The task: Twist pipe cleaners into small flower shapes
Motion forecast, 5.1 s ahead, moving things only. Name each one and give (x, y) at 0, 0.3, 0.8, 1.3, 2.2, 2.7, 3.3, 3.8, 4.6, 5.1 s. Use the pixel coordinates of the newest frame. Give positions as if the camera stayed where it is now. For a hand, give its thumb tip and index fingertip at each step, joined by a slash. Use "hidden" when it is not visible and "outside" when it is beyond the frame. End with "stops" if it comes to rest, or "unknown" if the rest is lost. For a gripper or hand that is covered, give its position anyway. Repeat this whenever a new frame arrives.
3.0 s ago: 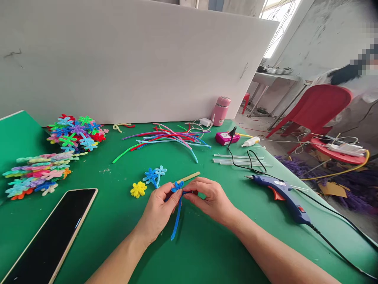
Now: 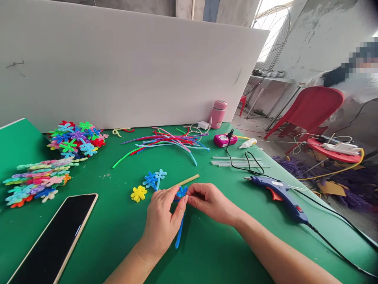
blue pipe cleaner flower: (182, 195) (181, 195) (181, 194) (177, 194) (179, 194) (179, 194) (181, 195) (190, 202) (182, 195) (185, 198)
left hand: (185, 197)/(185, 189) (183, 195)/(183, 203) (187, 194)/(188, 201) (181, 189)/(180, 196) (183, 193)/(183, 199) (182, 192)/(186, 192) (186, 196)/(187, 203) (185, 205)/(189, 217) (185, 195)/(183, 203) (187, 200)/(181, 214)
right hand: (185, 199)/(189, 205) (187, 199)/(187, 204) (187, 199)/(188, 205) (186, 200)/(182, 194) (187, 196)/(183, 196) (187, 197)/(181, 194) (188, 197)/(189, 204) (188, 201)/(194, 206) (188, 199)/(188, 203) (187, 197)/(193, 204)

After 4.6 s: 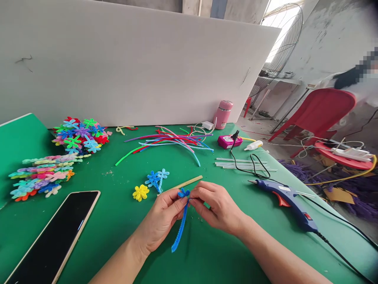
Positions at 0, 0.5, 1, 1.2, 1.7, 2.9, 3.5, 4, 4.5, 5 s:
blue pipe cleaner flower: (185, 196) (188, 200) (186, 194) (184, 192) (186, 194) (199, 188) (201, 191) (193, 193) (194, 195) (190, 194)
left hand: (188, 196)/(187, 205) (190, 202)/(184, 216) (188, 195)/(189, 203) (185, 194)/(185, 201) (182, 199)/(183, 197) (187, 205)/(195, 200) (189, 195)/(189, 204) (190, 197)/(188, 209) (191, 199)/(185, 214) (191, 198)/(190, 210)
right hand: (192, 201)/(191, 205) (191, 199)/(196, 207) (191, 188)/(197, 201) (193, 185)/(193, 194) (186, 204)/(181, 203) (197, 188)/(194, 198) (199, 191)/(202, 201) (192, 195)/(194, 200) (192, 193)/(196, 200) (193, 186)/(196, 196)

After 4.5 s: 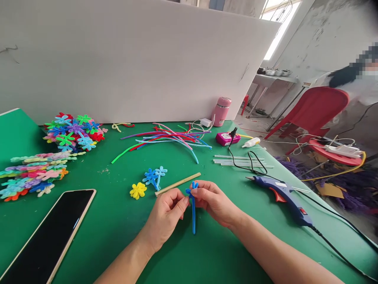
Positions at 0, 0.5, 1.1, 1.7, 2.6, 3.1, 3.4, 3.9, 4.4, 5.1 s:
blue pipe cleaner flower: (193, 192) (189, 191) (188, 196) (182, 187) (195, 183) (196, 180) (186, 185) (180, 186) (184, 191) (185, 191)
left hand: (190, 196)/(184, 211) (190, 196)/(189, 207) (192, 202)/(188, 216) (184, 190)/(185, 195) (185, 197)/(192, 197) (185, 195)/(188, 201) (186, 193)/(186, 205) (182, 189)/(182, 198) (189, 194)/(185, 205) (190, 194)/(189, 203)
right hand: (190, 190)/(195, 197) (192, 183)/(194, 193) (187, 194)/(193, 198) (184, 195)/(193, 203) (195, 180)/(196, 188) (196, 179)/(198, 186) (189, 185)/(195, 196) (184, 202)/(192, 209) (189, 191)/(189, 193) (190, 189)/(188, 193)

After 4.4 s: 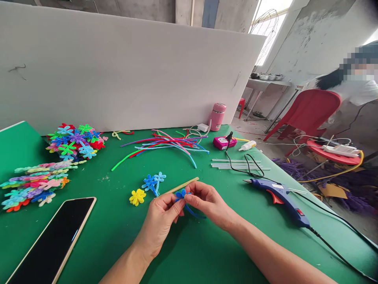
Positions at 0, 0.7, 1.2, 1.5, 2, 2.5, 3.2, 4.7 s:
blue pipe cleaner flower: (181, 196) (182, 195) (178, 195) (178, 197) (178, 196) (177, 196) (175, 196) (171, 207)
left hand: (186, 198)/(182, 210) (187, 199)/(186, 207) (179, 194)/(180, 198) (180, 194)/(180, 199) (183, 196)/(182, 203) (182, 195)/(184, 197) (181, 193)/(180, 199) (173, 205)/(174, 209)
right hand: (185, 196)/(187, 198) (186, 194)/(185, 198) (180, 207)/(188, 212) (181, 206)/(189, 212) (182, 202)/(188, 211) (183, 193)/(189, 204) (182, 198)/(181, 195) (181, 212)/(176, 204)

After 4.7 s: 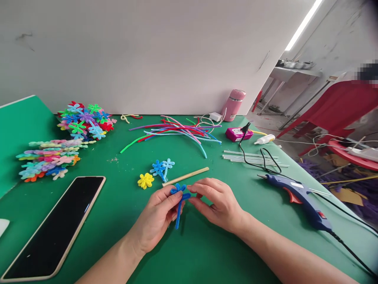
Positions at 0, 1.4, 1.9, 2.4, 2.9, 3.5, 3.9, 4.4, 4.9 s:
blue pipe cleaner flower: (181, 194) (184, 193) (188, 187) (183, 190) (188, 192) (189, 193) (187, 193) (181, 192) (183, 193)
left hand: (183, 192)/(184, 196) (177, 186)/(182, 200) (180, 192)/(180, 204) (184, 194)/(184, 203) (188, 198)/(187, 208) (186, 198)/(185, 208) (186, 195)/(188, 203) (184, 191)/(184, 199) (185, 192)/(184, 202)
right hand: (191, 199)/(187, 191) (193, 197)/(188, 194) (195, 191)/(194, 191) (195, 194)/(192, 195) (191, 192)/(196, 201) (192, 192)/(196, 200) (190, 196)/(195, 204) (192, 200)/(187, 190) (191, 201)/(186, 197)

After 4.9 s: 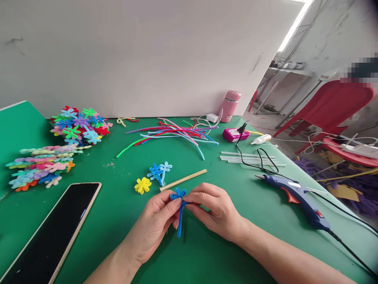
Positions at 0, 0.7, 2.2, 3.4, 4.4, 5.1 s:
blue pipe cleaner flower: (180, 198) (180, 197) (184, 207) (185, 207) (180, 199) (180, 203)
left hand: (183, 197)/(182, 207) (184, 199)/(182, 209) (187, 208)/(186, 221) (187, 211)/(187, 223) (179, 197)/(180, 205) (185, 201)/(181, 211)
right hand: (189, 206)/(183, 201) (189, 207)/(182, 200) (189, 214)/(193, 218) (189, 214)/(195, 218) (184, 211)/(189, 213) (189, 214)/(192, 221)

